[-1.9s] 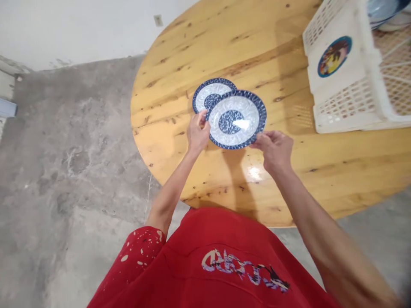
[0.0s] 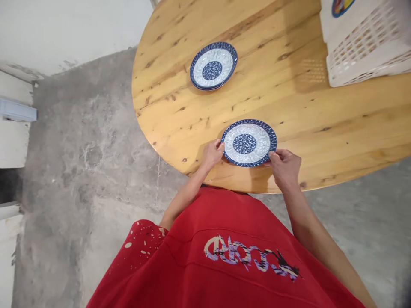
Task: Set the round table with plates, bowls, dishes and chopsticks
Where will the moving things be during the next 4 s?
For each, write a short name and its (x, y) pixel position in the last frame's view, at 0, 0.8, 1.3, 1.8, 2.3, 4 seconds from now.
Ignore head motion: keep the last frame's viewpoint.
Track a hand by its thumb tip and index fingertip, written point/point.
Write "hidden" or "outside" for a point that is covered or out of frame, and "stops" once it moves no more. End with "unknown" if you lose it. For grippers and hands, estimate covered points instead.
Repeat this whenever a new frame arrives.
left hand: (223, 144)/(224, 149) (220, 136)/(221, 143) (185, 160)/(190, 159) (190, 175)/(194, 175) (180, 169)/(185, 168) (187, 64)/(188, 65)
right hand: (269, 152)/(268, 153) (270, 147)/(267, 149) (288, 174)/(286, 173) (277, 154)/(272, 154) (234, 175)/(232, 175) (226, 82)/(229, 86)

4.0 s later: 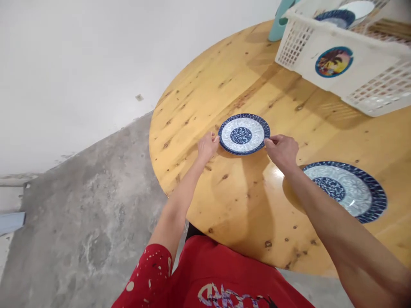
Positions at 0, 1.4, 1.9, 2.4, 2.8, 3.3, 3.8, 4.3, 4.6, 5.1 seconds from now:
blue and white patterned plate: (243, 134) (218, 182) (215, 180) (211, 177) stops
left hand: (217, 137)/(216, 137) (202, 167)/(200, 168) (199, 165)/(198, 166) (197, 162)/(196, 163) (198, 162)/(197, 163) (180, 161)/(180, 164) (171, 163)/(172, 165) (176, 172)/(176, 175) (187, 177)/(187, 179) (196, 175)/(192, 178)
right hand: (266, 141)/(265, 142) (231, 198)/(233, 203) unknown

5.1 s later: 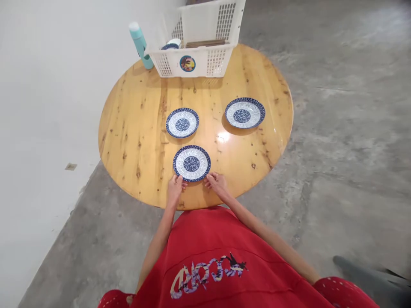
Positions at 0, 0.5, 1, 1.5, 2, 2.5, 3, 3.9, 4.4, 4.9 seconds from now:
left hand: (182, 175)/(181, 180) (183, 177)/(184, 181) (182, 177)/(183, 181) (183, 178)/(183, 182) (162, 195)/(166, 198) (160, 215)/(164, 216) (123, 224)/(129, 222) (95, 223)/(101, 222) (93, 172)/(98, 174) (121, 137)/(126, 139)
right hand: (204, 173)/(206, 179) (206, 174)/(208, 181) (205, 175)/(207, 181) (205, 176)/(207, 182) (216, 186)/(218, 189) (201, 194)/(204, 195) (164, 213)/(172, 213) (133, 197)/(142, 196) (139, 159)/(144, 162) (184, 141)/(193, 141)

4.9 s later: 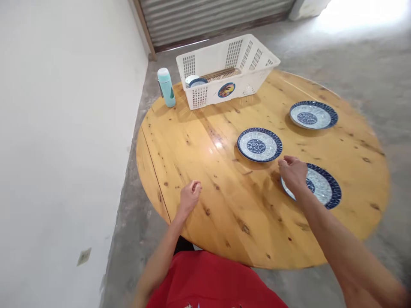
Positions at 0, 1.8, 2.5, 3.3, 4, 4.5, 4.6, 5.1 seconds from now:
blue and white patterned plate: (259, 145) (261, 142) (210, 185) (205, 192) (205, 189) stops
left hand: (199, 185)/(202, 186) (240, 141)/(243, 138) (192, 179)/(196, 172) (186, 187)/(192, 178) (187, 183)/(194, 174) (188, 184)/(194, 176) (189, 185)/(195, 177) (192, 185)/(198, 177)
right hand: (283, 161)/(286, 157) (283, 150)/(280, 148) (225, 199)/(228, 202) (217, 206)/(221, 208) (217, 204)/(220, 205) (219, 203)/(221, 203) (220, 204)/(222, 204) (223, 204)/(224, 204)

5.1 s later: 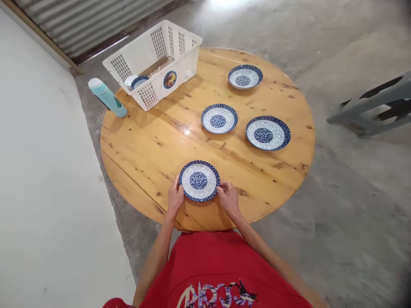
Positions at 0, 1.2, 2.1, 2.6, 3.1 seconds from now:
left hand: (183, 185)/(185, 175) (178, 185)/(177, 177) (184, 190)/(187, 187) stops
right hand: (217, 186)/(218, 186) (225, 188)/(226, 188) (216, 195)/(217, 194) (214, 189)/(215, 189) (214, 186)/(214, 192)

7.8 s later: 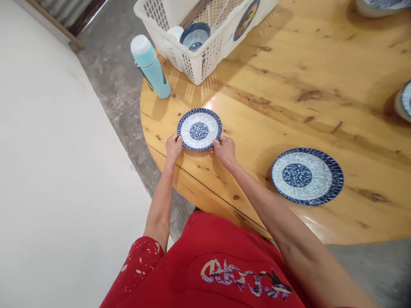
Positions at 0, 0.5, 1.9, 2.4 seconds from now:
right hand: (214, 141)/(212, 142) (219, 143)/(218, 147) (256, 195)/(251, 191) (259, 195)/(253, 192)

